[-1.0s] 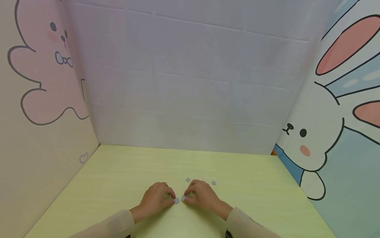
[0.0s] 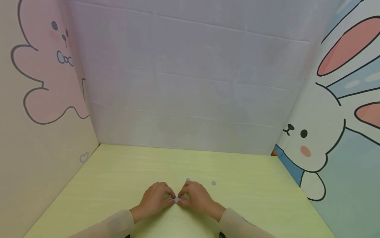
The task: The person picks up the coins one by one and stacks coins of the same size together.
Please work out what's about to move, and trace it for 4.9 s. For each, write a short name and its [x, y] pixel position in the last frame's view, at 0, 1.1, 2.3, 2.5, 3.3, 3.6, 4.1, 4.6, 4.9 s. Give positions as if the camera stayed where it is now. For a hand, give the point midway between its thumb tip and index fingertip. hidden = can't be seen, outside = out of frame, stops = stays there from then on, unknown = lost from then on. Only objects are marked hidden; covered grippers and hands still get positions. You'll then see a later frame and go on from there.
right hand: [177, 200] [178, 200] [178, 200] [178, 200] [178, 200] [178, 199] [182, 196] [188, 180] [189, 179]

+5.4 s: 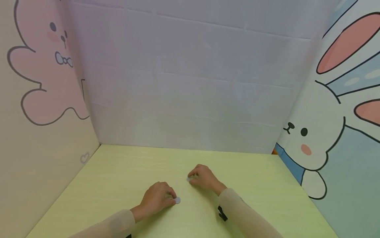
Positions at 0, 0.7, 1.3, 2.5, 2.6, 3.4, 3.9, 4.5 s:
small silver coin: [189, 179] [190, 181] [192, 184] [198, 193] [198, 193] [200, 198] stops
right hand: [187, 179] [189, 181] [191, 184] [196, 193] [197, 194] [199, 198] [200, 199] [201, 201]

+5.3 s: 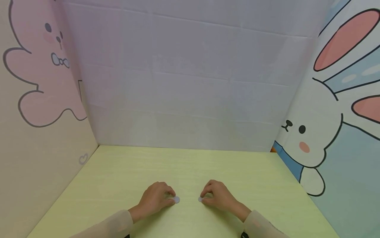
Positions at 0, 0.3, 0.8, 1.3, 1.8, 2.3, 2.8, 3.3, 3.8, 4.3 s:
left hand: [174, 201] [178, 198] [190, 200] [196, 201] [198, 200] stops
right hand: [199, 200] [200, 200] [200, 200] [200, 200] [200, 199] [209, 187] [214, 180] stops

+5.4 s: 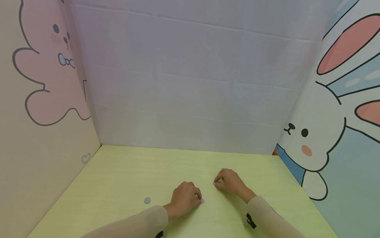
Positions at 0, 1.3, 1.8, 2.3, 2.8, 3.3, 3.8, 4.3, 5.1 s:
small silver coin: [215, 183] [209, 195] [205, 199] [203, 200] stops
right hand: [214, 184] [209, 195] [205, 199] stops

